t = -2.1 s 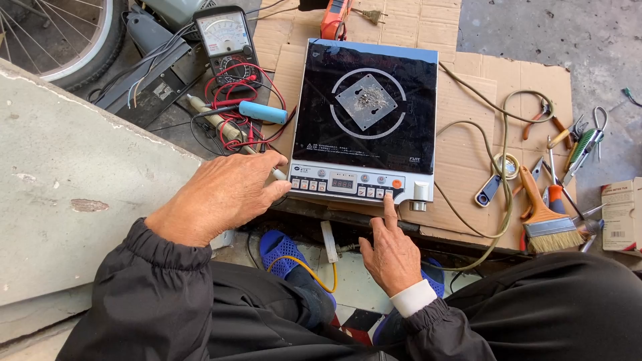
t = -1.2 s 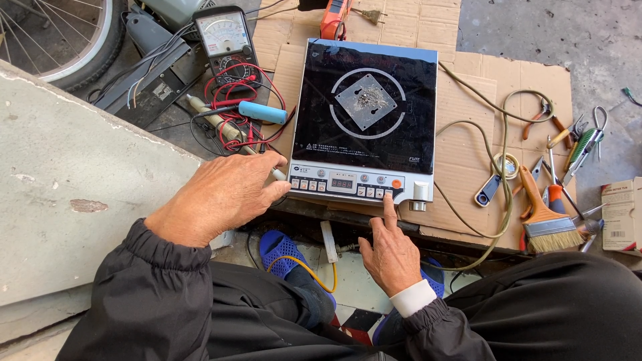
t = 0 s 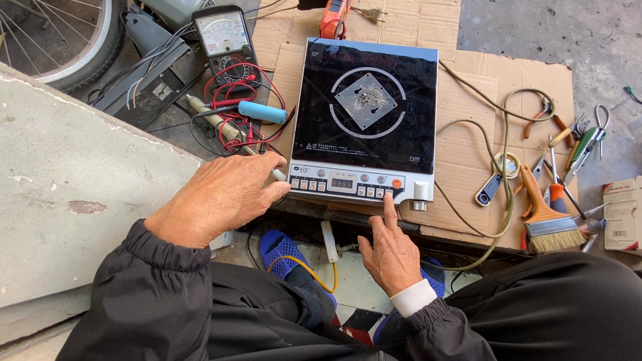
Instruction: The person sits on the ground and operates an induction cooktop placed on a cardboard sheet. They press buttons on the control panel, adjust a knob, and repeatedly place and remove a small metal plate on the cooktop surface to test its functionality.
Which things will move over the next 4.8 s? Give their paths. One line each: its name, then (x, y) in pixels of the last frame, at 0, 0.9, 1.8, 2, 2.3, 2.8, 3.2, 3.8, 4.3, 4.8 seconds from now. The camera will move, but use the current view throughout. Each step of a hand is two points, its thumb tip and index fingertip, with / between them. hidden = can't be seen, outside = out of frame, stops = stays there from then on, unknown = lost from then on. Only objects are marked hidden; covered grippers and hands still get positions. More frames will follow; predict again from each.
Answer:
right hand: (360, 243)/(370, 227) (369, 221)/(381, 219) (366, 234)/(378, 229) (366, 234)/(377, 229) (357, 236)/(367, 228) (334, 239)/(343, 228) (322, 242)/(331, 230) (305, 236)/(312, 224) stops

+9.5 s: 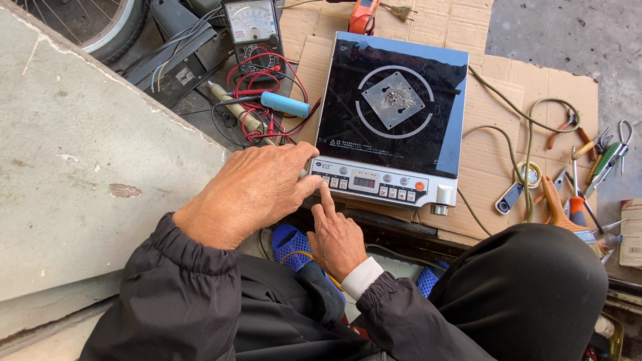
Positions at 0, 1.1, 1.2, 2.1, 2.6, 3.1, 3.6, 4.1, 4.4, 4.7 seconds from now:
right hand: (313, 235)/(321, 226) (314, 239)/(320, 231) (313, 239)/(320, 231) (305, 229)/(312, 220) (304, 228)/(311, 218) (305, 228)/(313, 216) (304, 231)/(314, 222) (310, 233)/(323, 223) (335, 237)/(348, 227) (351, 242)/(364, 234)

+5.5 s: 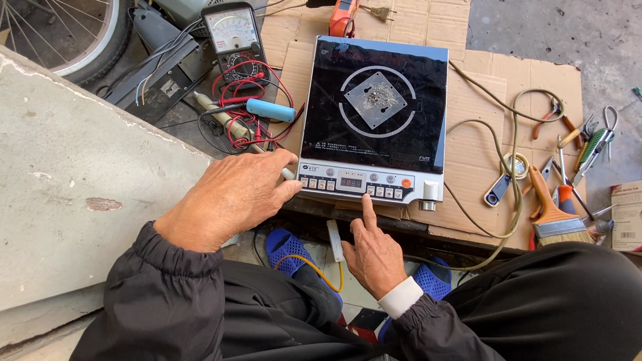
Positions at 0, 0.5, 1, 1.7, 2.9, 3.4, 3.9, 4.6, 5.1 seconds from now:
right hand: (343, 244)/(358, 242) (342, 245)/(357, 243) (342, 245)/(356, 244) (342, 246)/(357, 244) (436, 211)/(443, 208) (433, 209)/(441, 209) (436, 208)/(435, 209) (431, 207)/(437, 207) (431, 207)/(442, 207)

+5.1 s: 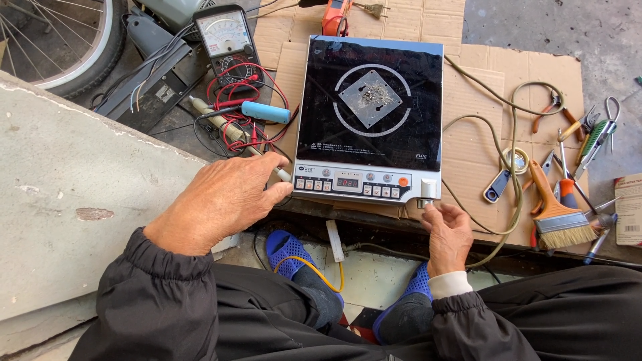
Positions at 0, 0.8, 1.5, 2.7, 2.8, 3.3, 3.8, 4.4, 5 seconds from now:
right hand: (430, 205)/(441, 205) (365, 227)/(371, 220) (369, 229)/(377, 221) (445, 206)/(447, 211) (458, 211)/(452, 215) (435, 205)/(426, 202) (433, 205)/(427, 201) (432, 205)/(430, 204) (430, 203)/(432, 205)

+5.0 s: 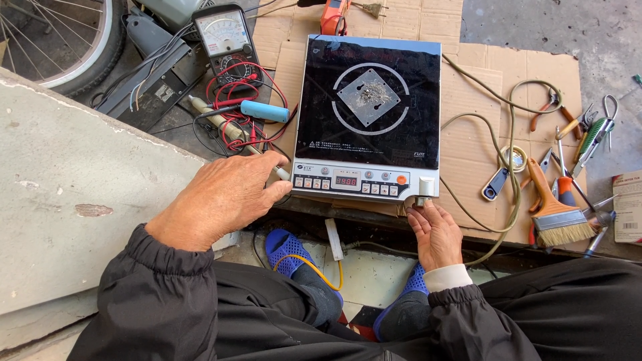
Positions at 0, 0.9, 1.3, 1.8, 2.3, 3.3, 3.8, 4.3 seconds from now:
right hand: (428, 200)/(430, 202) (424, 202)/(430, 201) (424, 202)/(430, 200) (423, 202)/(431, 201) (426, 201)/(430, 200) (425, 201)/(430, 200) (449, 203)/(462, 197) (364, 227)/(373, 214)

